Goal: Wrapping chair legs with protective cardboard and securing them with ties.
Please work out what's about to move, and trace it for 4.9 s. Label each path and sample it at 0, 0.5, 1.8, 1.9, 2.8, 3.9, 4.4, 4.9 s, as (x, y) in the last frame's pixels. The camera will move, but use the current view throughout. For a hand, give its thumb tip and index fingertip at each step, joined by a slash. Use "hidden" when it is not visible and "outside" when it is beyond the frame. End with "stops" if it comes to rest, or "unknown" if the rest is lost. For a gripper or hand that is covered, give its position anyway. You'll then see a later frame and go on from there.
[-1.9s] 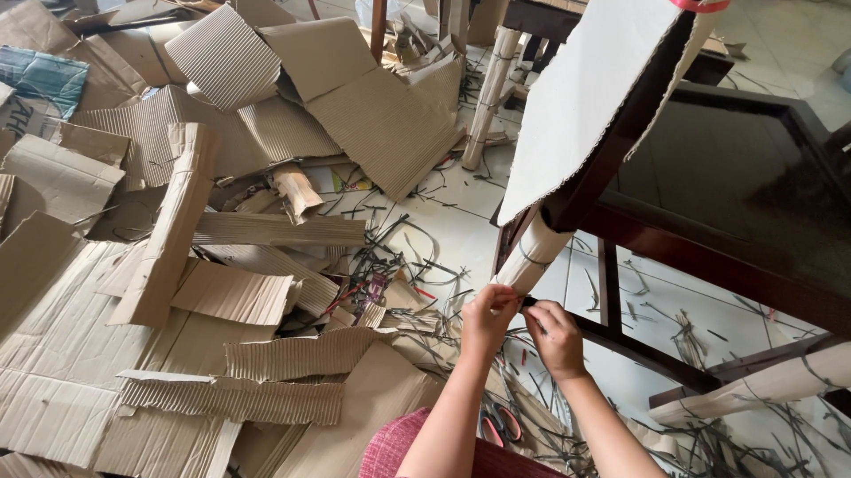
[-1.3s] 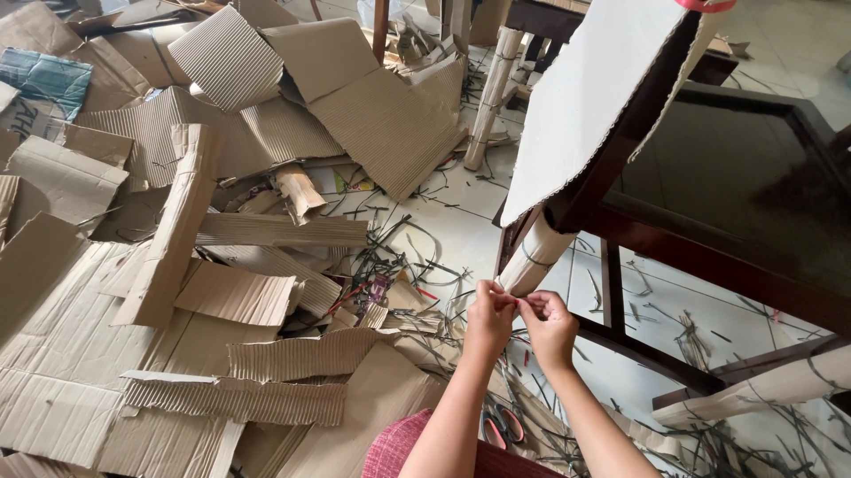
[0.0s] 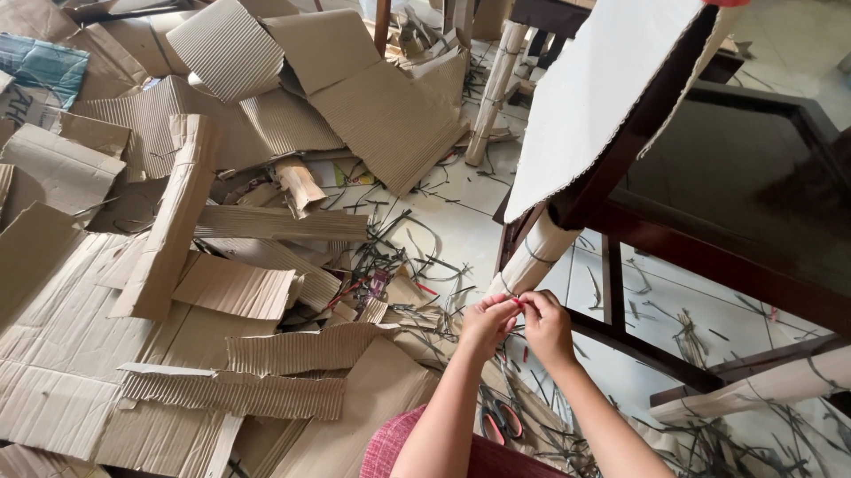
scissors with black and red handles: (496, 412) (496, 412) (496, 412) (496, 412) (496, 412) (577, 421) (581, 373) (557, 340)
left hand: (518, 303)/(504, 297) (514, 301)/(491, 292) (514, 293)/(500, 303) (510, 294)/(497, 304) (526, 310)/(524, 312) (510, 304)/(515, 308) (505, 306)/(505, 312) (511, 313)/(513, 315)
right hand: (524, 302)/(520, 300) (519, 303)/(517, 299) (522, 307)/(527, 298) (522, 306)/(532, 303) (529, 337)/(531, 329) (590, 420)/(572, 420) (583, 373)/(572, 383) (564, 341)/(573, 359)

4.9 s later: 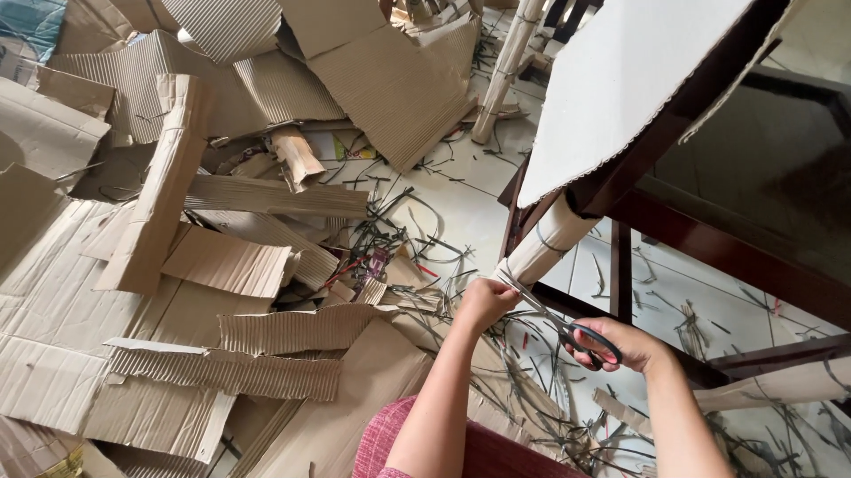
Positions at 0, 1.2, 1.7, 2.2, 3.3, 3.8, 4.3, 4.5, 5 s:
scissors with black and red handles: (564, 328) (493, 411) stops
dark plastic tie: hidden (503, 335) (541, 345) (538, 332) (519, 312) (497, 322) stops
left hand: (515, 298)/(516, 299) (492, 310)/(491, 299) (528, 357)/(531, 359) (520, 338)/(522, 353) (474, 284)/(469, 281) (467, 279)/(474, 270) (484, 291)/(484, 283) (482, 287)/(470, 276) (468, 310)/(474, 311)
right hand: (568, 329)/(575, 346) (494, 387)/(497, 385) (551, 353)/(550, 350) (526, 357)/(535, 325) (548, 320)/(550, 314) (520, 315)/(517, 309) stops

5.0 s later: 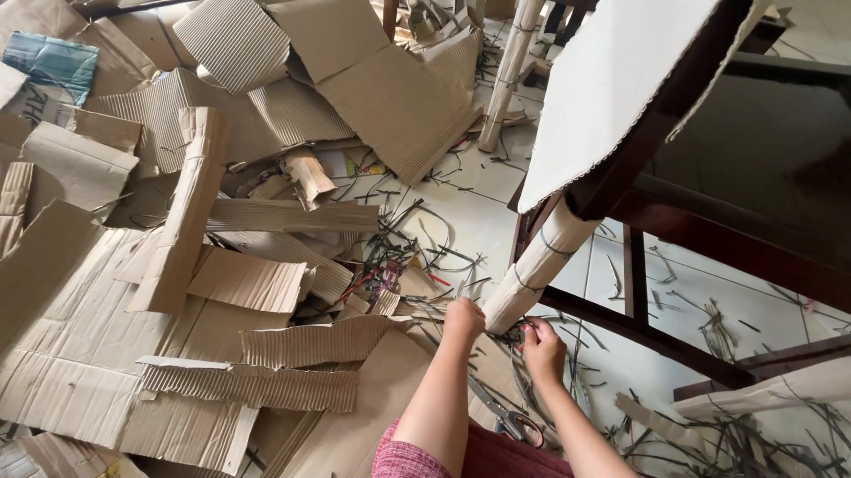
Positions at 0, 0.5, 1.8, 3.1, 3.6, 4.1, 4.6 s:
dark plastic tie: (505, 332) (508, 335) (499, 337) (498, 325) (499, 330) (501, 325) (493, 319)
left hand: (478, 320)/(484, 320) (478, 293)/(458, 286) (488, 327)/(485, 318) (493, 333)/(494, 326) (496, 333)/(495, 330) (495, 332)/(497, 328) (494, 335)/(487, 314)
right hand: (525, 329)/(524, 321) (538, 321)/(533, 317) (505, 343)/(504, 342) (500, 332)/(499, 330) (502, 341)/(500, 336) (499, 338)/(503, 332) (492, 337)/(494, 344)

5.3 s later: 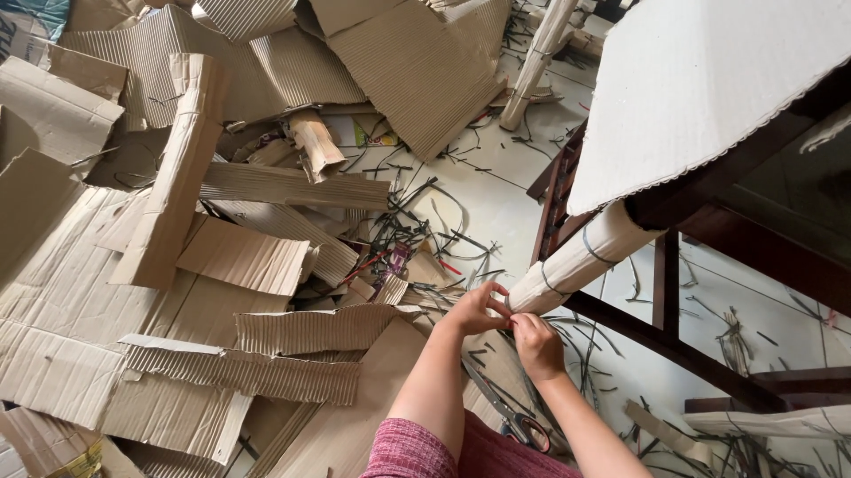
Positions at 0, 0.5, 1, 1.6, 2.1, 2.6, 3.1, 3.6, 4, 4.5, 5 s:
left hand: (510, 329)/(504, 299) (506, 318)/(506, 297) (508, 319)/(507, 293) (506, 316)/(505, 288) (507, 315)/(498, 281) (503, 312)/(470, 286) (503, 324)/(495, 301) (508, 326)/(505, 320) (505, 313)/(507, 318) (501, 297)/(501, 299) (497, 300)/(499, 301)

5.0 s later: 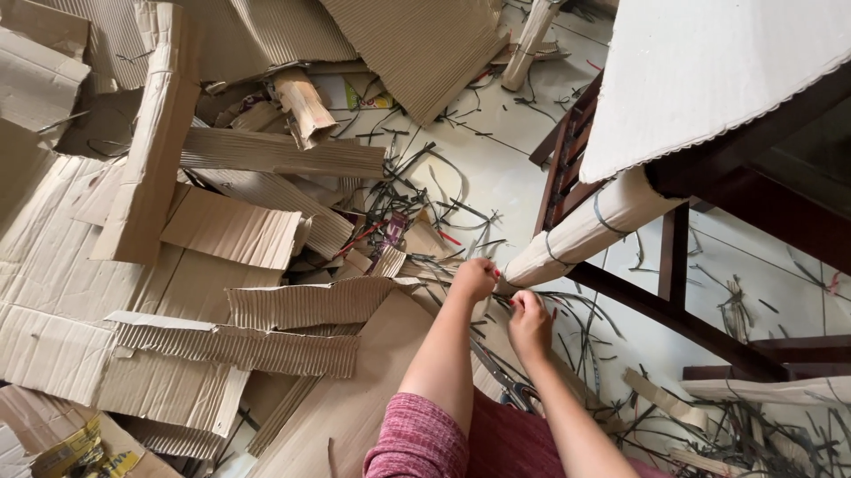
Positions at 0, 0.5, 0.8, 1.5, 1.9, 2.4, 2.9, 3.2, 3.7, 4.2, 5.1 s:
left hand: (494, 274)/(496, 275) (504, 278)/(501, 275) (506, 279)/(503, 277) (506, 273)/(502, 265) (509, 286)/(496, 262) (506, 294)/(505, 268) (501, 294)/(512, 265) (504, 296)/(512, 256) (502, 294)/(506, 264) (500, 294)/(502, 262) (497, 290)/(497, 293)

